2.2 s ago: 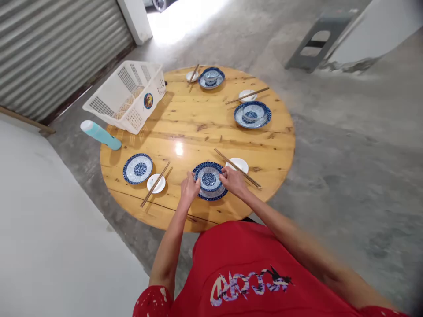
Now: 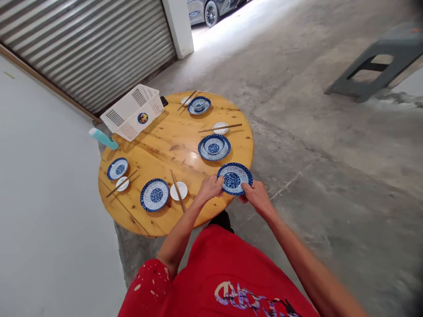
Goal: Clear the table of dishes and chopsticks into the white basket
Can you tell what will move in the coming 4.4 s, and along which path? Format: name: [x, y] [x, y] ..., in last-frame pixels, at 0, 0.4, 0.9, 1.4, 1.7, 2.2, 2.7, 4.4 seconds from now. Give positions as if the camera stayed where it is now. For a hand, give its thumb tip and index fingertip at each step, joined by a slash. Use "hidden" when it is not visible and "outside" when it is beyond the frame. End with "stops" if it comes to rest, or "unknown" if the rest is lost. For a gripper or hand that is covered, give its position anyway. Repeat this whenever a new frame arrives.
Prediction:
blue and white patterned bowl: [234, 179] [223, 147] [217, 147] [215, 149] [214, 150] [215, 151] [217, 149] hidden
blue and white patterned bowl: [199, 105] [199, 105] [199, 105] [199, 105] [199, 105] [200, 106] [201, 108] [214, 144]
left hand: [222, 178]/[222, 188] [214, 151]/[217, 154] [208, 151]/[204, 150] [208, 152]/[202, 152] [207, 153]/[201, 156] [210, 155]/[213, 159] [214, 154]/[217, 157] [209, 145]/[211, 150]
right hand: [242, 186]/[240, 192] [233, 148]/[233, 153] [224, 143]/[223, 139] [222, 143]/[223, 141] [219, 140]/[221, 140] unknown

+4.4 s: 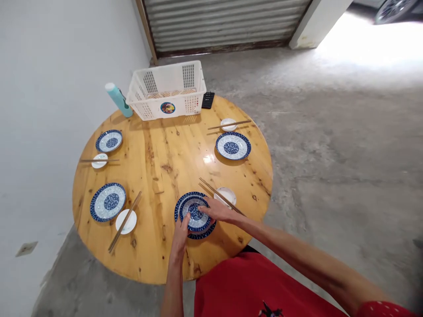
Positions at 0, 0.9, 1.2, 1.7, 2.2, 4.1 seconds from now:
blue and white patterned bowl: [196, 212] [341, 203] [389, 171] [372, 94] [306, 71] [160, 94]
left hand: [189, 211]/[191, 210] [328, 199]/[306, 200] [372, 168]/[357, 167] [361, 96]/[348, 101] [307, 65]/[291, 76] unknown
right hand: [198, 208]/[198, 207] [355, 202]/[318, 191] [404, 169]/[362, 167] unknown

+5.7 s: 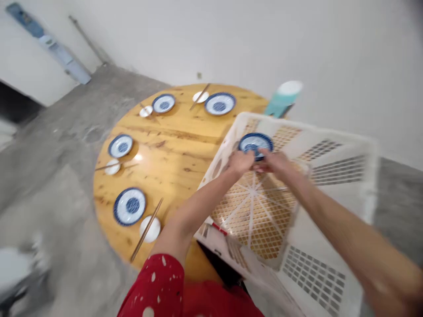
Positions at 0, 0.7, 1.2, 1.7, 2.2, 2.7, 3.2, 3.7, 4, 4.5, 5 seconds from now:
blue and white patterned bowl: [256, 146] [262, 135] stops

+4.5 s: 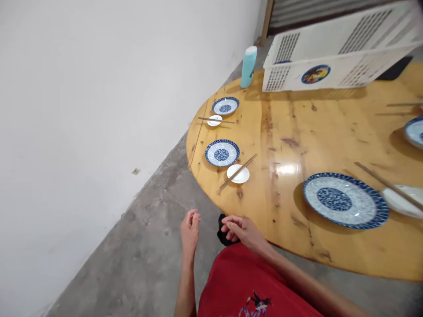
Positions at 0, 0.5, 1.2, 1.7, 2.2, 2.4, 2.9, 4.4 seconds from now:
blue and white patterned plate: [225, 107] [225, 107] [227, 103] [227, 100] [224, 146] [223, 152] [223, 155] [274, 181]
left hand: [196, 215]/[198, 214] [193, 145]/[196, 148] unknown
right hand: [225, 225]/[223, 225] [227, 166]/[225, 170] [217, 145]/[217, 155] [224, 144]/[224, 153] [228, 148]/[227, 156] [228, 160]/[225, 163] [227, 165]/[223, 172] [287, 202]/[280, 204]

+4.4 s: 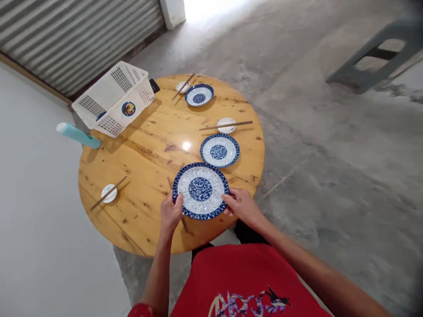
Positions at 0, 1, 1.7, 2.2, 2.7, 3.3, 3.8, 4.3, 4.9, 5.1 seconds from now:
blue and white patterned plate: [201, 190] [231, 144] [222, 148] [221, 150] [224, 135] [254, 66] [241, 54] [205, 79] [200, 89] [199, 90]
left hand: [181, 193]/[178, 202] [216, 164]/[220, 169] [213, 168]/[213, 173] [213, 167]/[209, 174] [211, 156]/[213, 163] [236, 97]/[238, 103] [230, 83]/[236, 85] [204, 97]/[206, 103] [201, 103]/[205, 110] [202, 105]/[206, 112]
right hand: [222, 195]/[223, 201] [246, 141]/[250, 145] [236, 145]/[243, 144] [235, 145]/[243, 144] [234, 139]/[238, 141] [263, 68]/[267, 73] [249, 50]/[253, 55] [209, 71]/[212, 74] [202, 83]/[202, 83] [202, 84]/[199, 91]

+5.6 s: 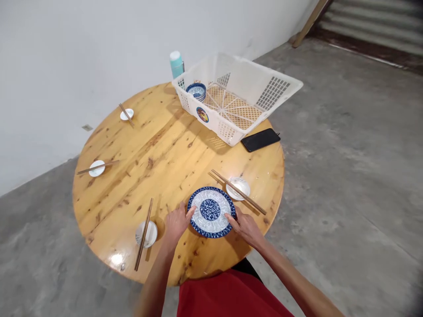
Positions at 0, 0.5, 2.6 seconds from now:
blue and white patterned plate: [211, 211] [211, 212] [240, 234]
left hand: [192, 207]/[186, 208] [193, 206]/[192, 207] [215, 225]/[213, 227]

